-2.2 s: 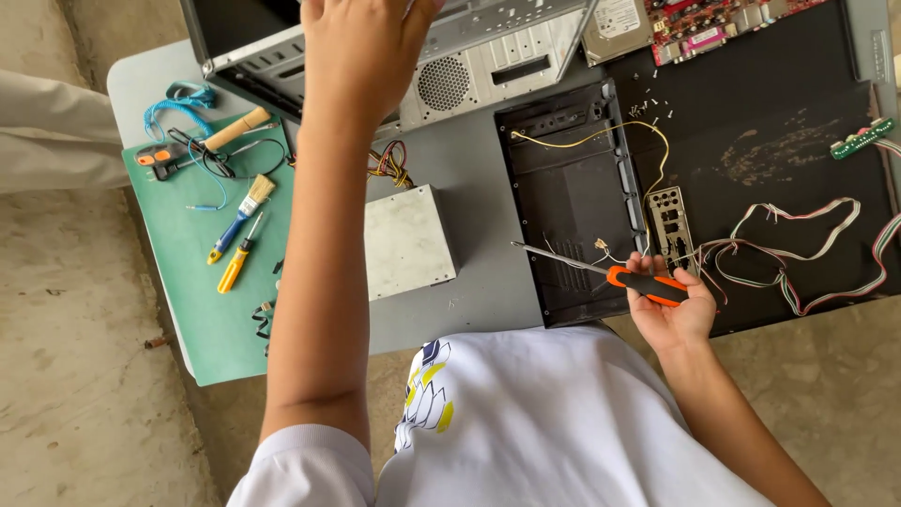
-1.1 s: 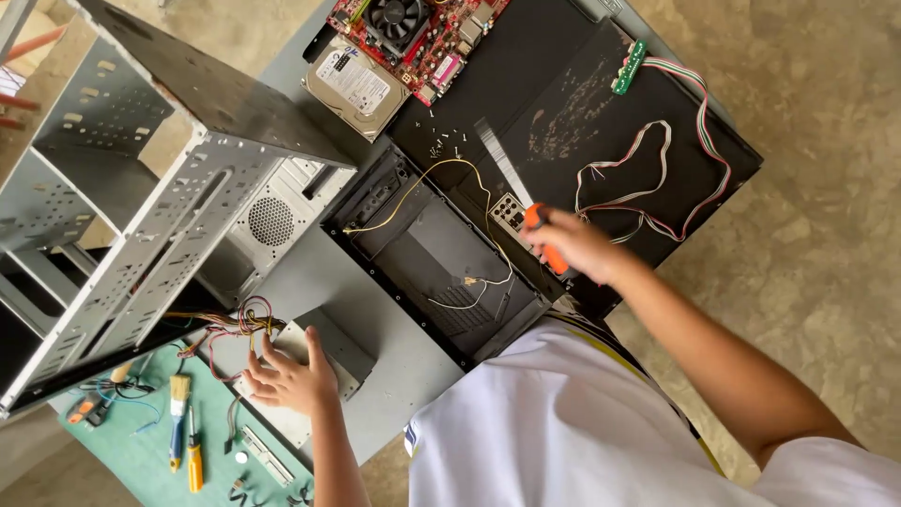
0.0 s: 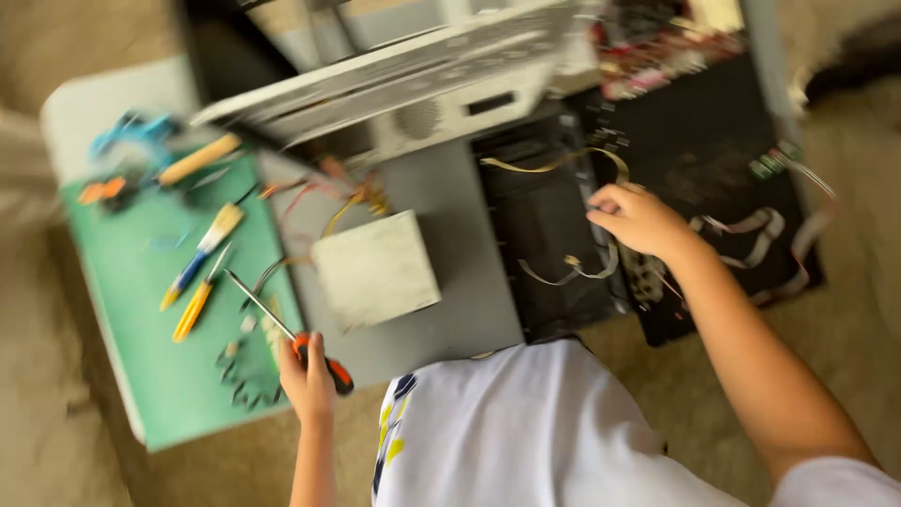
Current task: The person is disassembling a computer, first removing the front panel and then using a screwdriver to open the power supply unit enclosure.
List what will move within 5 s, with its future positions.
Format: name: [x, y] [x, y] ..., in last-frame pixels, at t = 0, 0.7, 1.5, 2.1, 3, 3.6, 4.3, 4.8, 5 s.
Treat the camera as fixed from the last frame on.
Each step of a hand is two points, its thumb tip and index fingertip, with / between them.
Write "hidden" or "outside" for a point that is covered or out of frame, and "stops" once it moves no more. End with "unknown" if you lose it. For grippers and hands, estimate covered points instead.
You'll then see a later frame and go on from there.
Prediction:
orange and black screwdriver: [297, 342] [337, 276] [346, 275] [348, 310] [354, 274] [330, 278] [308, 314] [298, 318] [296, 320]
small flat metal wrench: hidden hidden [705, 157] [405, 231] [314, 287] [304, 321] [307, 314] stops
left hand: [308, 337]/[307, 355] [357, 283]/[342, 290] [357, 273]/[357, 281] [320, 280]/[357, 292] [328, 280]/[336, 272] [298, 328]/[314, 333] [302, 321]/[319, 328] [312, 317]/[325, 318] [313, 317]/[327, 318]
right hand: [594, 215]/[594, 207] [657, 213]/[663, 211] [699, 179]/[699, 179] [431, 285]/[441, 258] [358, 275]/[354, 286] [372, 309]/[349, 286] [324, 308]/[327, 289] [307, 315]/[315, 297] [305, 318]/[313, 301]

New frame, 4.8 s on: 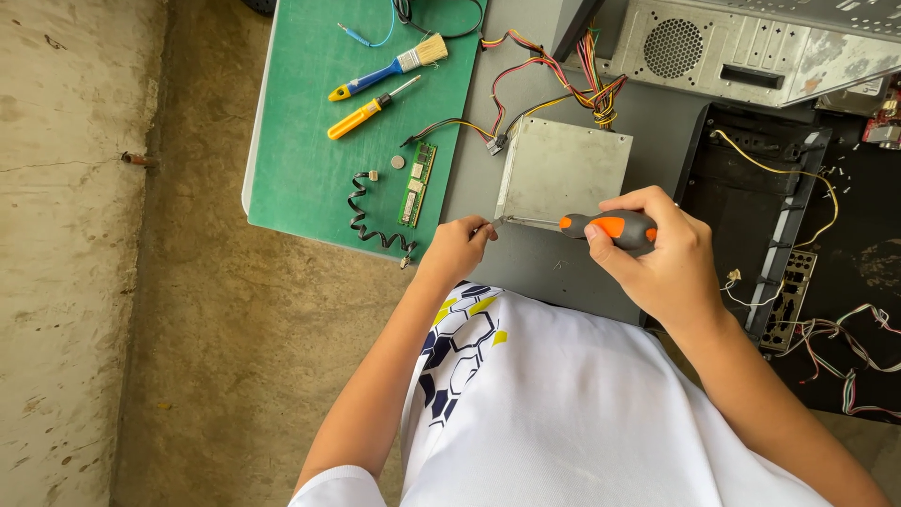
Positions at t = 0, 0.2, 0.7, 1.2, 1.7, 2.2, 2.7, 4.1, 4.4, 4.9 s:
orange and black screwdriver: [574, 225] [572, 227] [569, 226] [565, 228] [542, 203] [553, 211] [543, 195] [557, 201] [564, 195] [563, 194]
right hand: [592, 227]/[608, 215] [589, 230]/[606, 218] [587, 231]/[602, 216] [584, 234]/[598, 219] [525, 192]/[562, 175] [572, 241]/[574, 206] [593, 143]/[567, 162] [599, 178]/[614, 166] [626, 139]/[604, 173] [617, 131]/[615, 172]

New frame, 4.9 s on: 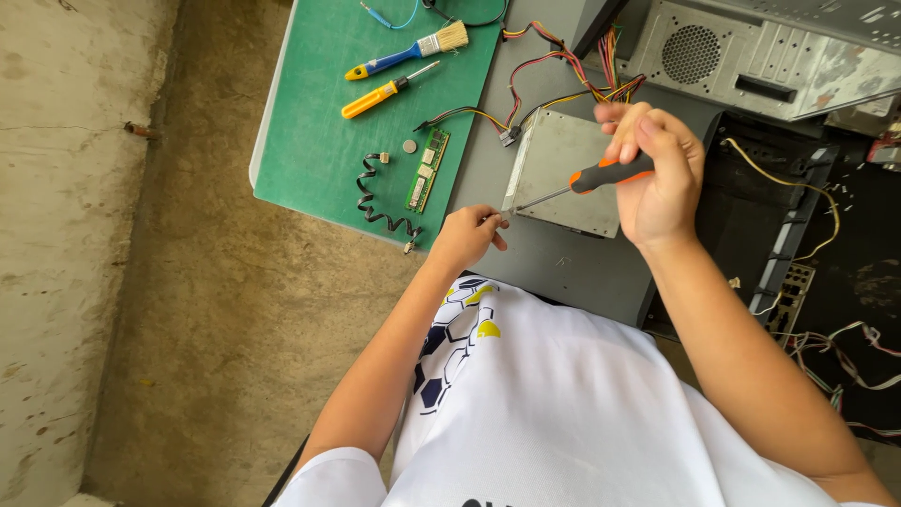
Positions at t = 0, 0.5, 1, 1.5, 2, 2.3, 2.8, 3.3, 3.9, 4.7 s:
orange and black screwdriver: [581, 180] [561, 187] [570, 188] [578, 190] [581, 190] [579, 192] [555, 192] [561, 191] [562, 193] [566, 180]
left hand: [497, 221]/[506, 224] [497, 221]/[505, 230] [502, 221]/[510, 229] [510, 220]/[517, 233] [516, 224]/[529, 236] stops
right hand: [641, 119]/[635, 162] [595, 167]/[606, 154] [595, 149]/[620, 155] [614, 157]/[638, 153] [595, 160]/[646, 135] [612, 155]/[643, 155] [541, 196]/[548, 158] [620, 177]/[571, 162] [614, 178]/[592, 159] [629, 123]/[589, 142]

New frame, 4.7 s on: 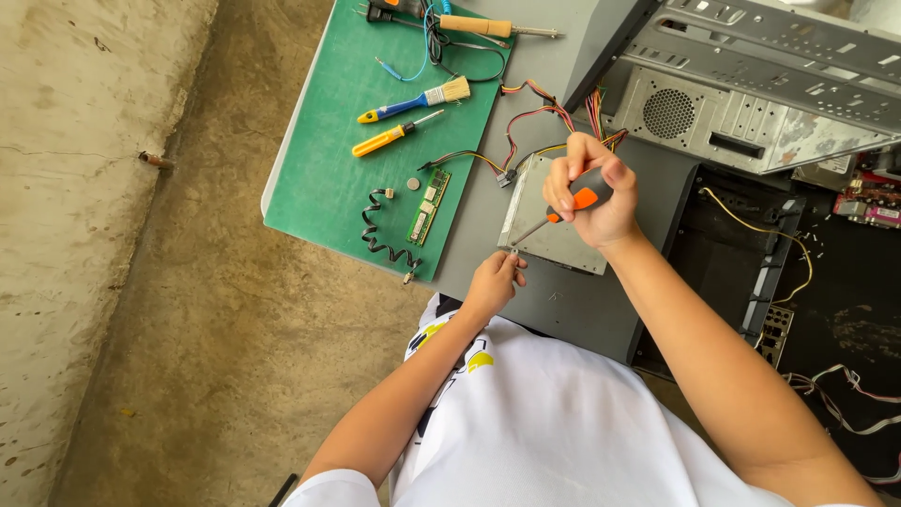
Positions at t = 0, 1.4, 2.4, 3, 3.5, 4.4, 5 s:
orange and black screwdriver: [558, 213] [568, 226] [573, 266] [572, 248] [586, 248] [580, 250] [600, 233]
right hand: [612, 165]/[578, 180] [615, 186]/[587, 207] [601, 286]/[601, 258] [570, 261]/[570, 258] [609, 256]/[627, 257] [619, 239]/[633, 245] [651, 210]/[645, 209]

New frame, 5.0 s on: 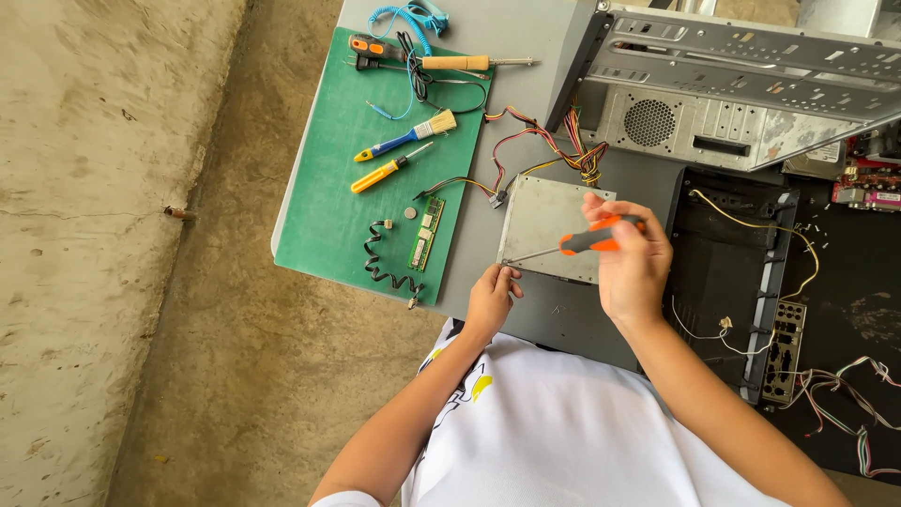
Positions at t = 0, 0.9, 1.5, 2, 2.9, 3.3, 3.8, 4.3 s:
orange and black screwdriver: [572, 245] [576, 271] [588, 243] [591, 247] [621, 254] [742, 271] [882, 341] [847, 333]
left hand: [503, 270]/[519, 280] [503, 272]/[515, 284] [504, 273]/[518, 284] [502, 270]/[516, 280] [512, 278]/[523, 287] [535, 299]/[540, 311] [551, 304]/[553, 316] [549, 301]/[552, 313]
right hand: [614, 220]/[611, 219] [600, 291]/[595, 257] [612, 255]/[622, 230] [623, 240]/[637, 223] [657, 251]/[683, 245] [821, 294]/[833, 298] outside [883, 380]/[886, 379]

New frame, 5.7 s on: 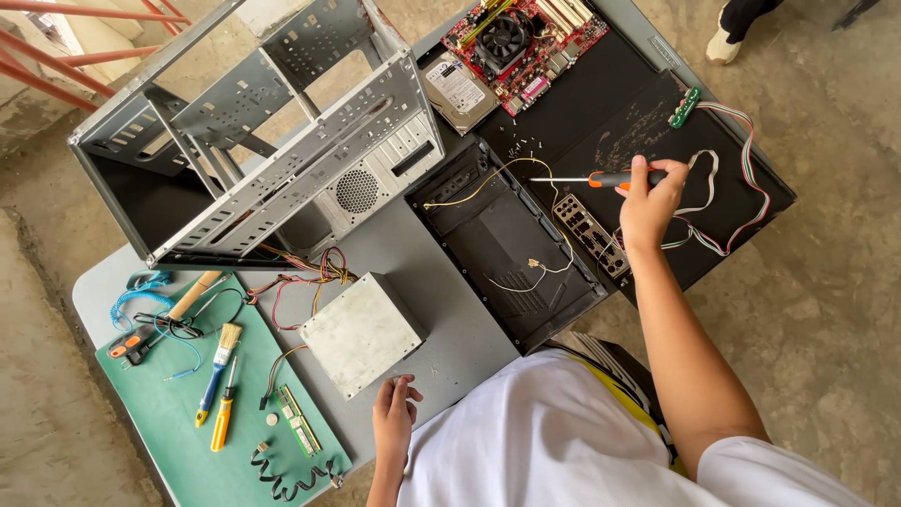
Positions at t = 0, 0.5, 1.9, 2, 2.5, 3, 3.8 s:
orange and black screwdriver: [598, 179] [607, 181] [496, 216] [445, 276] [383, 349] [379, 351] [365, 366]
small flat metal wrench: hidden hidden [360, 372] [368, 368] [408, 351] stops
left hand: [399, 380]/[414, 382] [387, 389]/[404, 389] [355, 382]/[375, 378] [372, 383]/[390, 385] [406, 364]/[419, 369] stops
right hand: [642, 158]/[651, 166] [663, 171]/[668, 182] [557, 192]/[559, 175] [489, 237]/[485, 216] [388, 338]/[387, 314] [385, 342]/[383, 319] [371, 370]/[360, 343]

